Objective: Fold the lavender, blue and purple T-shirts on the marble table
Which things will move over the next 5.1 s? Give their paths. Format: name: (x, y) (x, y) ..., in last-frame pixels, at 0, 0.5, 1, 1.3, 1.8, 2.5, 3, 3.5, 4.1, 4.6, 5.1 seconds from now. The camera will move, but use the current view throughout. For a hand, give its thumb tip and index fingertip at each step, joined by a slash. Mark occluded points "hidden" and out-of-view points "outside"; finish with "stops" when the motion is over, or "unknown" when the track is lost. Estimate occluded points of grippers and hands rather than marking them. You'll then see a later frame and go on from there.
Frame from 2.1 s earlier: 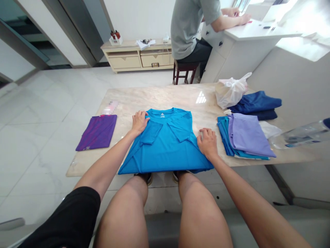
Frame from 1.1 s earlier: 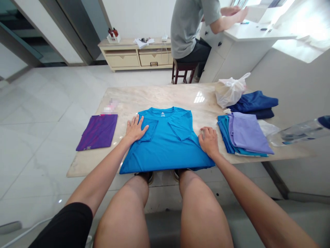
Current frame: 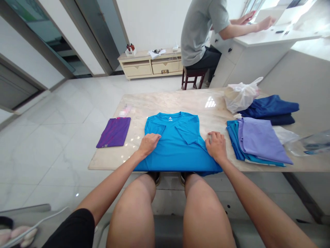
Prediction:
bright blue T-shirt: (175, 143) (175, 143) (173, 144) (173, 144) (173, 144) (174, 143) (174, 144) (173, 143) (174, 145) (171, 137) (168, 133)
left hand: (160, 138)/(160, 137) (161, 132)/(161, 133) (150, 120)/(151, 118) (148, 118)/(148, 118) (148, 117)/(147, 118) (164, 133)/(164, 128) (164, 124)/(164, 125) (161, 130)/(160, 122) (152, 119)/(148, 119) (151, 102)/(149, 102) (138, 124)/(137, 123)
right hand: (208, 139)/(207, 134) (208, 138)/(207, 135) (208, 139)/(207, 134) (208, 138)/(207, 134) (209, 138)/(208, 134) (209, 138)/(208, 135) (209, 138)/(207, 134) (208, 138)/(207, 134) (194, 120)/(199, 117) (191, 99)/(194, 98) (203, 125)/(201, 121)

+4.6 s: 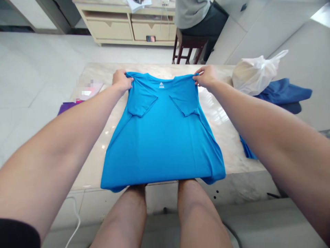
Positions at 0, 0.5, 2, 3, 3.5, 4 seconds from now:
bright blue T-shirt: (163, 129) (163, 127) (164, 139) (167, 139) (153, 145) (156, 142)
left hand: (134, 77)/(130, 77) (112, 114)/(111, 111) (137, 165)/(138, 160) (224, 157)/(215, 154) (185, 152)/(183, 152) (159, 153)/(152, 144)
right hand: (192, 77)/(196, 75) (213, 116)/(210, 109) (199, 158)/(190, 151) (203, 120)/(208, 123) (176, 111)/(175, 111) (157, 116)/(153, 111)

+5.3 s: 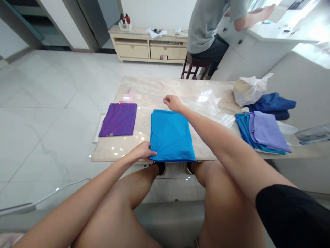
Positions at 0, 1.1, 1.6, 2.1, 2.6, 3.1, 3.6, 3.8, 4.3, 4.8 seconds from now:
bright blue T-shirt: (171, 135) (168, 139) (178, 127) (184, 117) (184, 121) (195, 114) (182, 127) (179, 133) (180, 139) (179, 139)
left hand: (160, 157)/(154, 153) (164, 133)/(152, 133) (164, 119)/(155, 120) (160, 104)/(151, 114) (162, 106)/(153, 109) (168, 98)/(153, 102) (167, 116)/(156, 114) (165, 134)/(159, 126) (167, 156)/(170, 150) (175, 166)/(175, 156)
right hand: (165, 102)/(163, 102) (182, 135)/(188, 134) (202, 114)/(203, 118) (219, 98)/(214, 103) (218, 100)/(213, 105) (237, 85)/(227, 92) (202, 109)/(203, 107) (193, 130)/(194, 125) (195, 144)/(195, 139) (185, 136)/(181, 122)

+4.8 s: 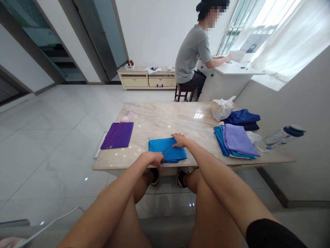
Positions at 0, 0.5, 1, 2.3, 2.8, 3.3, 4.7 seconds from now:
bright blue T-shirt: (167, 149) (170, 147) (180, 138) (319, 180) (293, 167) hidden (242, 139)
left hand: (161, 172)/(163, 165) (159, 162)/(160, 155) (175, 152)/(171, 149) (184, 146)/(178, 143) (184, 146)/(177, 144) (181, 144)/(173, 144) (171, 157)/(166, 154)
right hand: (172, 147)/(170, 135) (179, 150)/(181, 146) (186, 130)/(187, 131) outside outside unknown

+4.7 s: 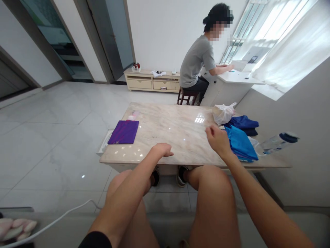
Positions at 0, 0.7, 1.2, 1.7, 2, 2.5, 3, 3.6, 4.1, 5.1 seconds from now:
left hand: (174, 155)/(170, 153) (143, 142)/(139, 138) (135, 139)/(133, 138) (129, 140)/(128, 136) (130, 141)/(130, 143) (129, 141)/(121, 137) (129, 141)/(123, 137) (129, 141)/(126, 140) (129, 141)/(124, 139) (129, 141)/(127, 142)
right hand: (207, 130)/(204, 134) (157, 145)/(160, 141) (165, 147)/(167, 147) (164, 148)/(166, 148) (164, 148)/(166, 148) stops

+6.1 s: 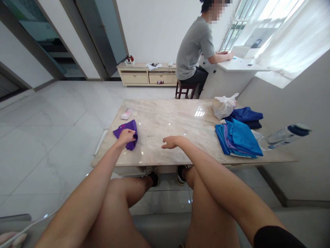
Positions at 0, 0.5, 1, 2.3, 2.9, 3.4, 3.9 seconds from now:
dark purple T-shirt: (127, 134) (154, 124) (152, 121) (165, 127) (164, 131) (172, 127) (173, 128)
left hand: (135, 131)/(135, 133) (144, 119)/(145, 125) (153, 115)/(150, 116) (170, 117)/(168, 111) (163, 116)/(161, 112) (168, 111)/(170, 113) (167, 110)/(167, 114)
right hand: (161, 148)/(164, 143) (168, 126)/(164, 122) (157, 123)/(157, 122) (172, 123)/(177, 111) (172, 116)/(169, 120) (174, 116)/(174, 123) (172, 115)/(173, 119)

